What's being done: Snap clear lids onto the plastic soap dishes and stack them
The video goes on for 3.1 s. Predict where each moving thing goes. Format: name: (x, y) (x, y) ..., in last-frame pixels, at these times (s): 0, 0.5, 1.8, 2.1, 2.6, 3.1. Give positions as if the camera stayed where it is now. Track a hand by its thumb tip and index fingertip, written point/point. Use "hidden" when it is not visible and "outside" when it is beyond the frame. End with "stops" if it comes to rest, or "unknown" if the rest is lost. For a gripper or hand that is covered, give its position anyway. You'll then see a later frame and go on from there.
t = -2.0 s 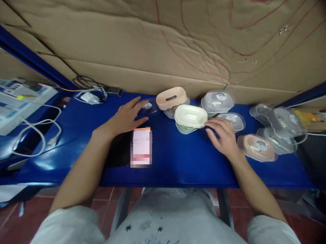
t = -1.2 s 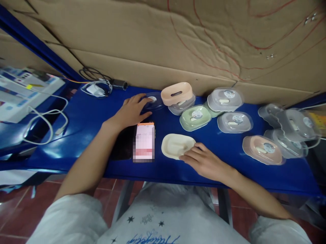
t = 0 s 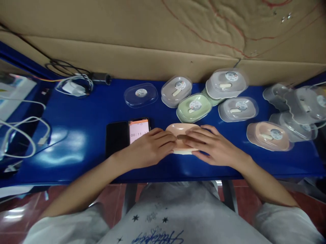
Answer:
clear lid with sticker: (141, 95) (141, 95) (165, 119) (180, 132) stops
left hand: (173, 147)/(178, 146) (173, 146)/(177, 142) (167, 133)/(166, 111) (180, 148)/(181, 127) (179, 148)/(182, 125) (177, 147)/(183, 122)
right hand: (193, 152)/(183, 142) (190, 148)/(180, 140) (191, 147)/(194, 126) (190, 148)/(185, 130) (190, 148)/(182, 131) (188, 145)/(182, 132)

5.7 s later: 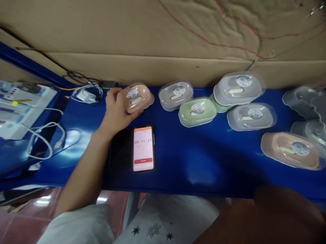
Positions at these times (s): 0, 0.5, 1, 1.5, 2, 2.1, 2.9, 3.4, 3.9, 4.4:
peach slotted soap tray: (137, 99) (138, 99) (135, 99) (123, 105) stops
clear lid with sticker: (135, 96) (137, 96) (134, 95) (125, 99) stops
green slotted soap tray: (197, 113) (197, 113) (197, 113) (194, 132) (193, 139) (191, 145) (174, 125) (176, 129) (173, 132) (173, 132)
clear lid with sticker: (198, 109) (198, 109) (198, 109) (195, 129) (200, 123) (200, 124) (217, 135) stops
cream soap dish base: hidden hidden hidden hidden hidden hidden (181, 150) (185, 161) stops
left hand: (145, 113)/(130, 90) (147, 115)/(131, 89) (144, 110)/(128, 88) (165, 138)/(172, 129) (187, 162)/(195, 152) (186, 161)/(191, 155) (171, 136)/(177, 132) (170, 134)/(181, 127) (176, 107)/(174, 87) (168, 96)/(169, 84)

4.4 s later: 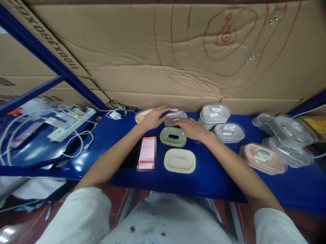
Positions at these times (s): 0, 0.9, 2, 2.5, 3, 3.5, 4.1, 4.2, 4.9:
peach slotted soap tray: (143, 117) (143, 117) (150, 116) (149, 116) (149, 117) (150, 118) (150, 118) (150, 119) hidden
clear lid with sticker: (144, 114) (137, 113) (135, 115) stops
clear lid with sticker: (175, 112) (166, 109) (166, 109) (166, 109) (166, 109) hidden hidden hidden hidden
grey slotted soap tray: (214, 114) (214, 114) (207, 118) (198, 135) (194, 130) (175, 111) (172, 110) stops
clear lid with sticker: (215, 110) (215, 110) (204, 111) (183, 111) stops
cream soap dish base: hidden hidden hidden hidden (192, 139) (194, 136) (192, 126) (190, 119) (161, 111)
left hand: (170, 115)/(171, 109) (147, 117)/(146, 113) (153, 123)/(155, 118) (153, 124)/(155, 118) (153, 125)/(156, 118) (154, 126)/(156, 119) (154, 127)/(157, 118) (154, 126)/(157, 117) (155, 125)/(156, 112)
right hand: (181, 126)/(173, 125) (179, 117)/(176, 116) (204, 118)/(202, 110) (196, 130)/(196, 129) (201, 136)/(195, 134) (186, 119)/(182, 116) (201, 134)/(194, 134) (196, 128)/(188, 126) (217, 123)/(208, 114)

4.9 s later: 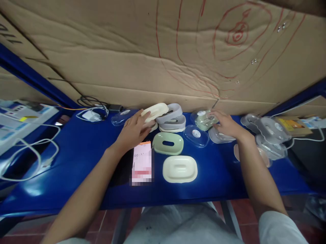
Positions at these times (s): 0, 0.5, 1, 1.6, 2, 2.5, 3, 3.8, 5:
clear lid with sticker: (205, 117) (207, 117) (206, 116) (209, 111) stops
grey slotted soap tray: (220, 136) (220, 136) (220, 136) (220, 136) (220, 136) (220, 136) (225, 137) (224, 129) (201, 118)
clear lid with sticker: (221, 134) (221, 134) (221, 134) (221, 134) (221, 134) (221, 134) (226, 134) (226, 123) (227, 122)
peach slotted soap tray: (262, 157) (262, 157) (262, 157) (262, 157) (262, 157) (262, 157) (262, 157) (262, 157) (244, 161)
clear lid with sticker: (262, 154) (262, 154) (262, 154) (262, 154) (262, 154) (262, 154) (262, 154) hidden (246, 156)
right hand: (214, 124)/(205, 115) (211, 120)/(205, 117) (206, 125)/(200, 115) (207, 131)/(201, 124) (204, 123)/(200, 122) (220, 127)/(208, 123) (229, 136)/(223, 127) (223, 135)/(219, 129) (243, 161)/(245, 146)

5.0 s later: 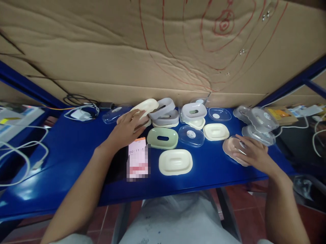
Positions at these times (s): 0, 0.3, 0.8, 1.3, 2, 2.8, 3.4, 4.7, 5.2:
cream soap dish base: (144, 108) (144, 108) (145, 108) (144, 108) (144, 108) (134, 109) stops
peach slotted soap tray: (236, 150) (236, 151) (235, 150) (236, 145) (207, 127) stops
clear lid with sticker: (238, 146) (222, 128) (221, 113) stops
grey slotted soap tray: (263, 120) (263, 120) (263, 120) (263, 120) (263, 120) (203, 111) (165, 96) (189, 100) (191, 103)
clear lid with sticker: (266, 117) (266, 117) (266, 117) (266, 117) (266, 117) (206, 107) (205, 108) hidden hidden
cream soap dish base: hidden hidden hidden hidden hidden hidden (154, 102) (161, 99) (162, 102)
grey slotted soap tray: (259, 136) (259, 136) (259, 136) (259, 136) (259, 136) (259, 136) (259, 136) (259, 136) (252, 126)
clear lid with sticker: (262, 135) (262, 135) (262, 135) (262, 135) (262, 135) (262, 135) (262, 135) (262, 135) (254, 124)
left hand: (145, 126)/(145, 111) (144, 126)/(145, 111) (144, 127)/(145, 111) (145, 127)/(145, 111) (145, 127)/(145, 112) (167, 129)/(157, 103) (166, 101)/(155, 86) (165, 102)/(153, 91) (162, 110)/(153, 101)
right hand: (236, 151)/(237, 137) (217, 132)/(216, 118) (234, 157)/(233, 148) (237, 152)/(235, 145) (227, 133)/(227, 124) (202, 126)/(206, 98) (198, 118)/(196, 104) (192, 106)/(187, 105) unknown

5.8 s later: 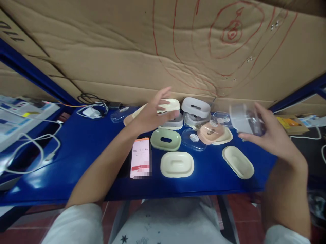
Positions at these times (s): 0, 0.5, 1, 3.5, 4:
grey slotted soap tray: (247, 120) (154, 83) (171, 91) hidden hidden
clear lid with sticker: (250, 117) (197, 95) (195, 101) hidden hidden
cream soap dish base: hidden hidden (154, 97) (149, 106) (149, 106)
grey slotted soap tray: (252, 121) (252, 121) (252, 121) (209, 116) (162, 90)
clear lid with sticker: (254, 118) (254, 118) (254, 118) (214, 110) (201, 96)
left hand: (177, 115)/(170, 90) (155, 86)/(145, 75) (166, 95)/(156, 83) (191, 140)/(188, 95) (158, 94)/(147, 79)
right hand: (234, 135)/(248, 105) (190, 107)/(194, 82) (182, 108)/(176, 89) (213, 134)/(212, 97) (193, 102)/(197, 86)

